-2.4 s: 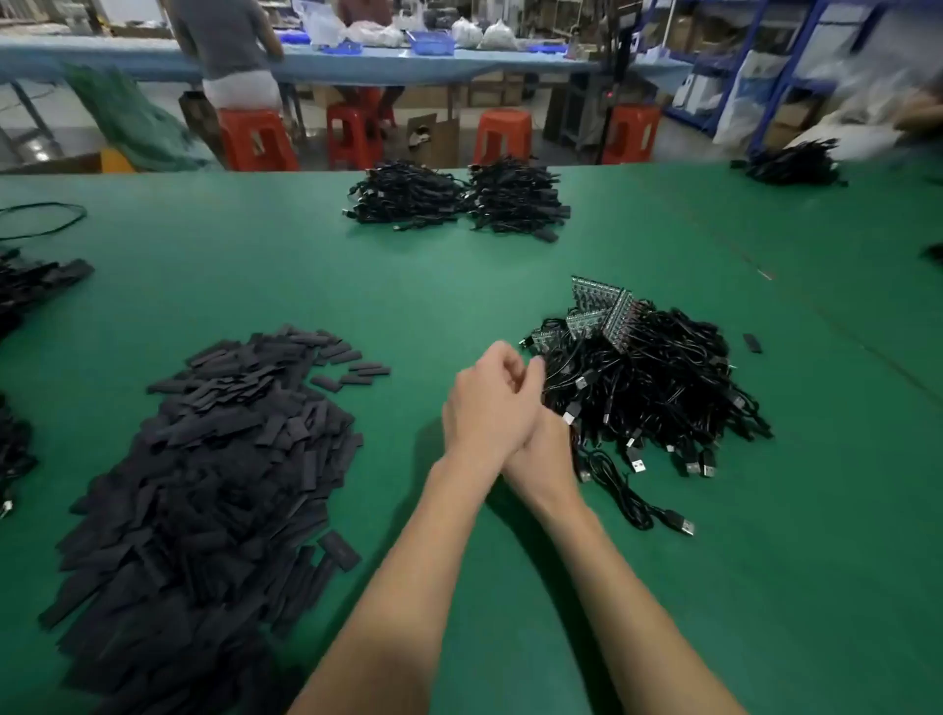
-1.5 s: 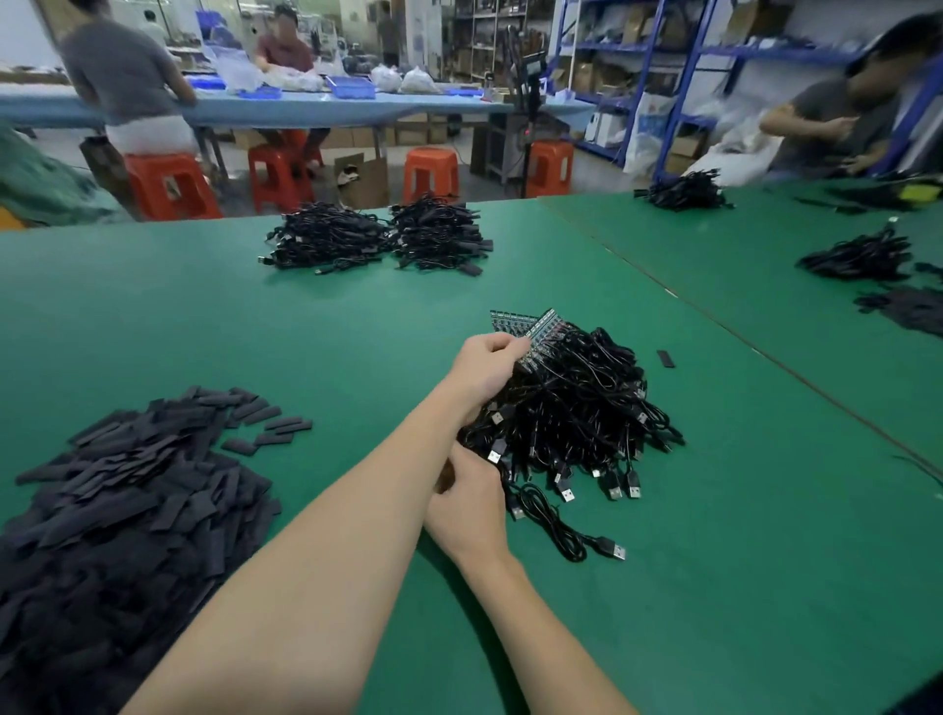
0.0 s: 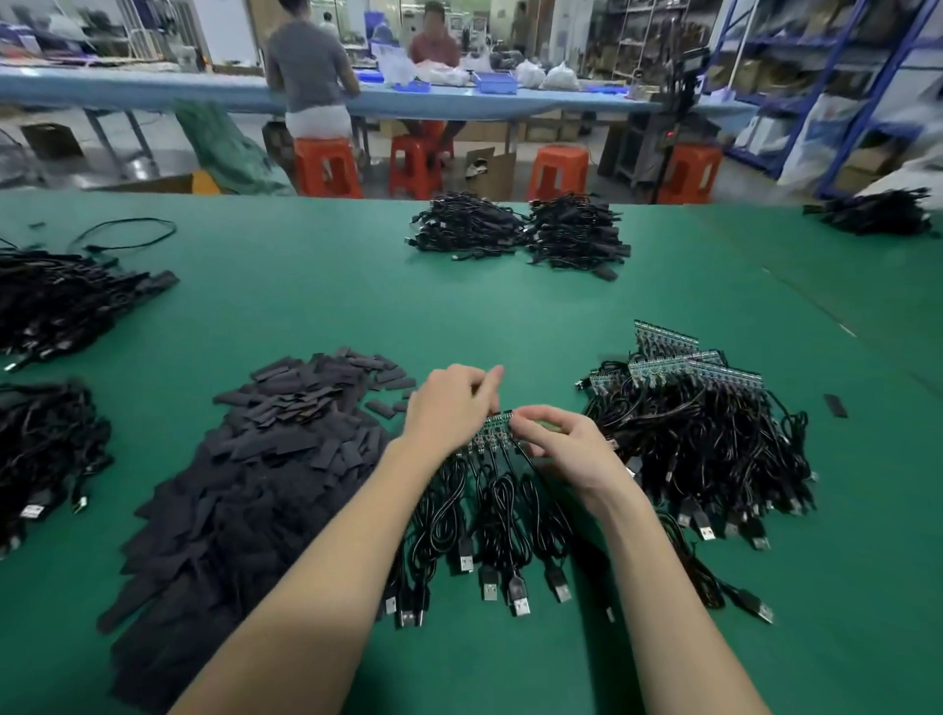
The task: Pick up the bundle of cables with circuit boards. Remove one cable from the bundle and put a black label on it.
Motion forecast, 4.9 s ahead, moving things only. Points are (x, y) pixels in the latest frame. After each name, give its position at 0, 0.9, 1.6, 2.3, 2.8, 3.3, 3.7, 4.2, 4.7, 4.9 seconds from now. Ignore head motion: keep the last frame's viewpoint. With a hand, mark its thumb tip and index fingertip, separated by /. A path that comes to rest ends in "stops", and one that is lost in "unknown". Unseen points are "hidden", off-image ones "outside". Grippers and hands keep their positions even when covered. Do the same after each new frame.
bundle of black USB cables with circuit boards: (474, 509) (479, 527) stops
coiled black USB cable: (582, 523) (565, 445) (506, 456) stops
flat black label sleeve: hidden hidden (412, 400) (511, 359) (519, 363) (523, 363) (524, 378) stops
left hand: (502, 366)/(488, 409) (495, 366)/(503, 390) (460, 385)/(467, 381) (467, 381)/(467, 380) (481, 384)/(480, 382) (483, 388)/(484, 387) (484, 391)/(485, 391) (483, 392)/(485, 393) stops
right hand: (507, 423)/(509, 419) (533, 358)/(533, 351) (423, 381)/(420, 374) (503, 361)/(516, 359) (511, 367)/(516, 354) (514, 365)/(520, 354) (519, 379)/(521, 368) (508, 384)/(513, 371) stops

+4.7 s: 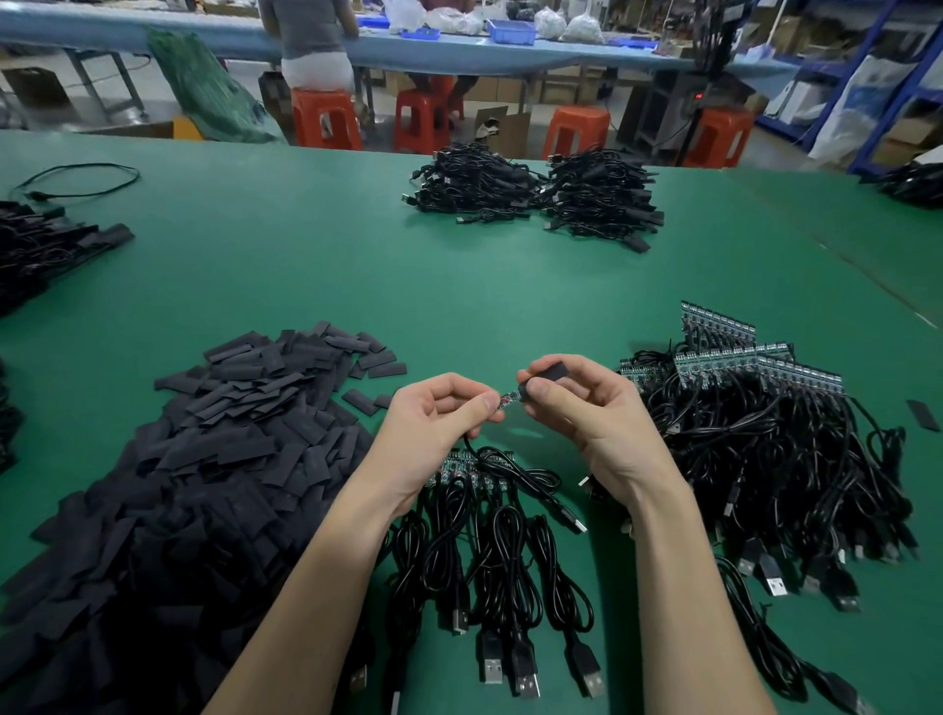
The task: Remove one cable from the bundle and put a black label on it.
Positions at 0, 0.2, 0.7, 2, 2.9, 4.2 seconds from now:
coiled black USB cable: (511, 470) (509, 471) (514, 474) (498, 464) (532, 450) (463, 300)
flat black label sleeve: (544, 379) (539, 378) (539, 373) (510, 368) (550, 347) (540, 300)
left hand: (496, 399)/(495, 402) (492, 398)/(492, 401) (498, 397)/(490, 388) (498, 398)/(492, 392) (524, 374)/(527, 377) (483, 294)/(494, 291)
right hand: (532, 388)/(531, 370) (528, 385)/(526, 370) (528, 373)/(527, 365) (504, 369)/(512, 344) (544, 343)/(557, 316) (505, 390)/(504, 396)

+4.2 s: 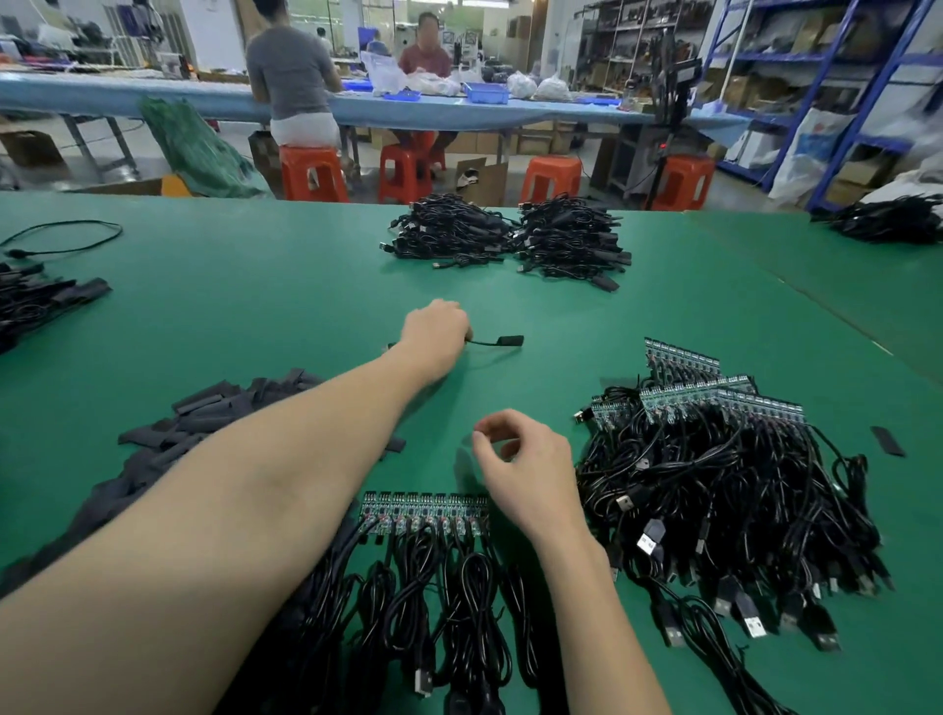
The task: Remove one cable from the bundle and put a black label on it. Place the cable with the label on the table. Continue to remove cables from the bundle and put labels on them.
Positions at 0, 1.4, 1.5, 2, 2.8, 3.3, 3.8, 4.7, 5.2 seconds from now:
bundle of black USB cables with circuit boards: (420, 604) (403, 615) (401, 611) (400, 637) stops
coiled black USB cable: (523, 604) (536, 615) (536, 614) (517, 530) (496, 540) (500, 523) (497, 520) (492, 525) (486, 529)
flat black label sleeve: hidden hidden hidden hidden (369, 446) (456, 337) (520, 382) (505, 396) (506, 414)
left hand: (456, 336)/(467, 333) (468, 469)/(467, 470) (468, 466)/(469, 465) (482, 415)/(481, 419) (443, 443)/(455, 421) (470, 426)/(467, 420) (479, 430)/(469, 424) (484, 447)/(473, 439) (472, 467)/(469, 453)
right hand: (475, 432)/(475, 437) (467, 456)/(472, 467) (469, 454)/(468, 463) (496, 396)/(500, 402) (382, 422)/(376, 404) (449, 346)/(455, 348) (515, 377)/(514, 368) (498, 390)/(497, 385) (505, 410)/(498, 401)

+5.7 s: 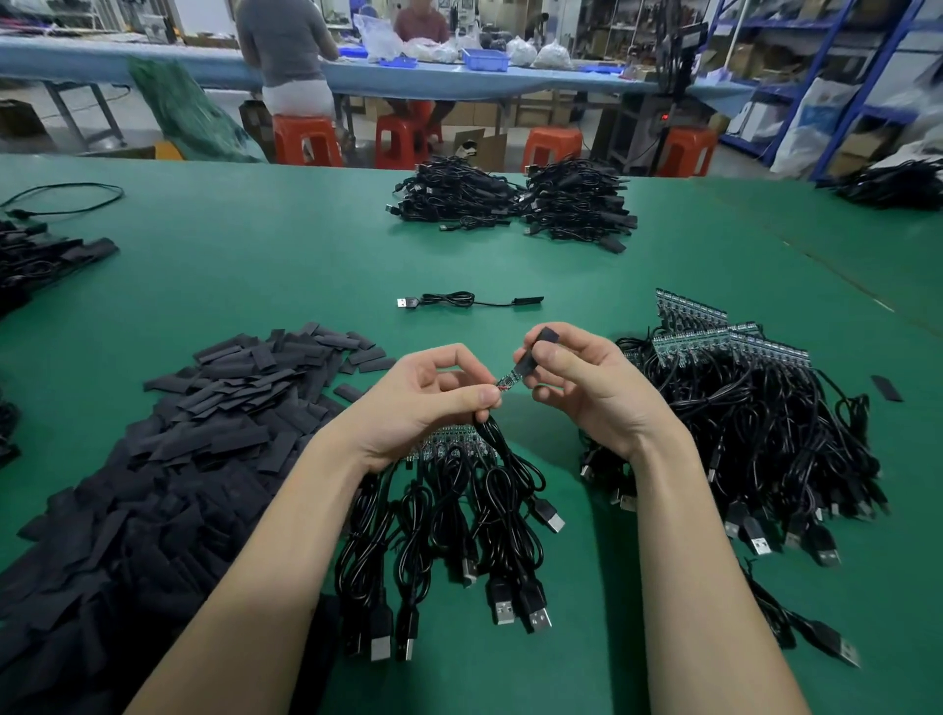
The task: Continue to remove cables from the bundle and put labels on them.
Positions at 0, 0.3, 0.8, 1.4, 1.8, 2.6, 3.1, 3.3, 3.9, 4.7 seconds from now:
coiled black USB cable: (508, 458) (506, 454) (506, 451) (504, 449) (505, 437) (510, 431) (510, 429) (506, 423) (506, 416) (514, 364)
flat black label sleeve: (536, 351) (539, 345) (538, 339) (541, 345) (539, 342) (539, 335) (525, 339) (514, 327) (509, 320) (551, 289)
left hand: (503, 401)/(494, 387) (501, 393)/(495, 381) (498, 385)/(491, 379) (498, 383)/(491, 377) (510, 377)/(496, 354) (512, 369)/(514, 357) (508, 362)/(500, 353) (502, 360)/(494, 352) (498, 350)/(489, 348) (523, 358)/(511, 348)
right hand: (525, 351)/(527, 339) (535, 345)/(535, 334) (530, 351)/(532, 331) (534, 359)/(534, 334) (532, 348)/(530, 336) (535, 336)/(525, 323) (518, 341)/(508, 332) (509, 329)/(516, 299) (501, 327)/(509, 294) (560, 294)/(589, 268)

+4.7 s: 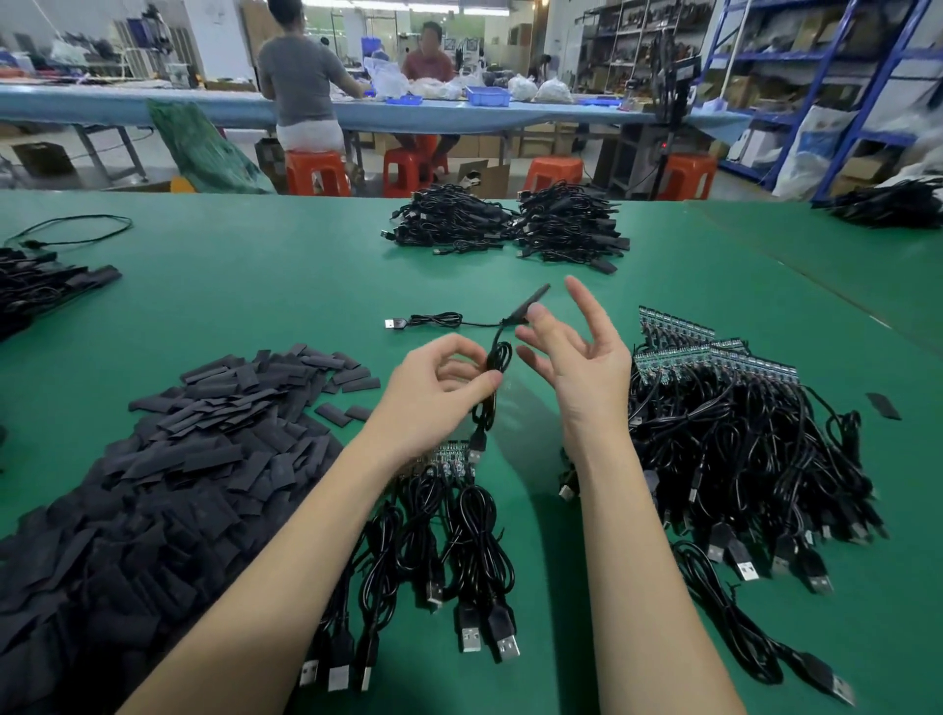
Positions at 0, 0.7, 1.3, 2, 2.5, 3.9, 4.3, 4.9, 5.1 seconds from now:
bundle of black USB cables with circuit boards: (424, 551) (424, 551) (410, 548) (413, 534) (401, 529) (448, 538) stops
coiled black USB cable: (491, 380) (463, 322) (451, 325) stops
coiled black USB cable: hidden (485, 546) (492, 550) (502, 531) (500, 526) hidden (494, 443) (488, 442) (483, 443)
flat black label sleeve: (526, 305) (515, 324) stops
flat black label sleeve: hidden hidden hidden hidden hidden hidden (404, 302) (533, 328) (531, 328)
left hand: (500, 374)/(488, 365) (465, 327)/(465, 309) (451, 443)/(444, 441) (459, 405)/(464, 406) (453, 400)/(455, 401) unknown
right hand: (535, 310)/(564, 285) (483, 389)/(479, 391) (460, 426)/(471, 450) (463, 404)/(458, 410) (469, 386)/(484, 397) (368, 390)/(363, 380) (399, 318)/(413, 321) (525, 328)/(531, 313) (520, 329)/(526, 315)

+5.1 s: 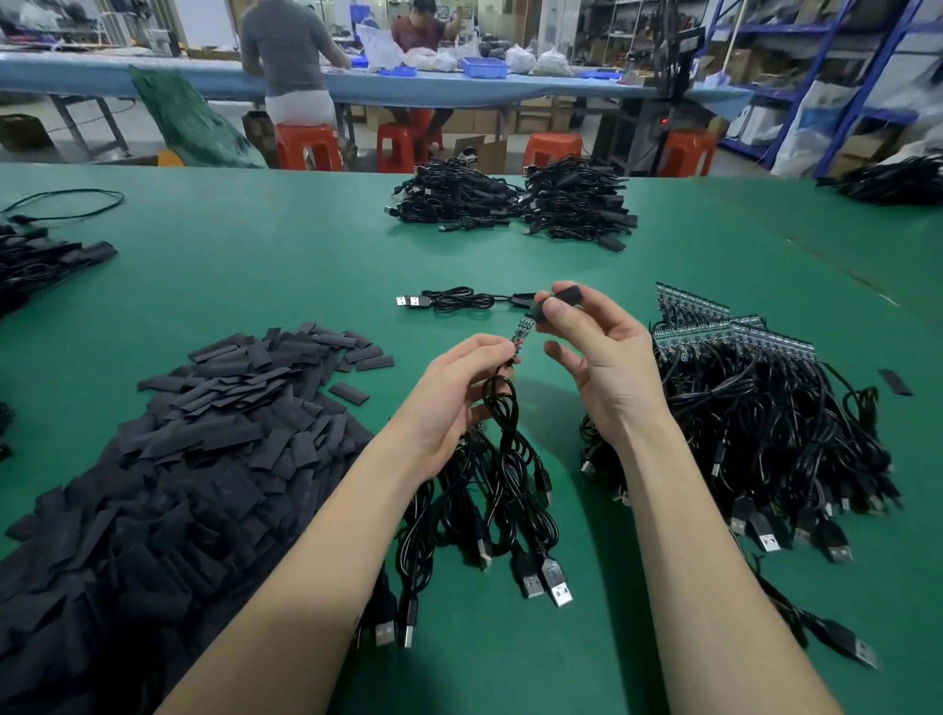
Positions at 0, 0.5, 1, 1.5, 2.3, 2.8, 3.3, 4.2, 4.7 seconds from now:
coiled black USB cable: (507, 420) (499, 418) (493, 417) (501, 413) (495, 421) (497, 416) (491, 411) (509, 397) (493, 287)
flat black label sleeve: (557, 304) (564, 322) (559, 332) (559, 323) (535, 336) (541, 332) (516, 323) (541, 307) (530, 301)
left hand: (518, 346)/(520, 359) (522, 357)/(516, 371) (511, 356)/(505, 369) (517, 358)/(514, 346) (519, 368)/(511, 358) (522, 362)/(520, 351) (505, 350)/(504, 340) (524, 363)/(504, 339) (490, 294)/(484, 274)
right hand: (545, 304)/(552, 290) (558, 321)/(557, 310) (548, 347)/(553, 324) (545, 326)/(549, 321) (520, 342)/(524, 335) (539, 331)/(532, 330) (517, 317)/(525, 294) (540, 298)/(549, 285) (552, 306)/(542, 325)

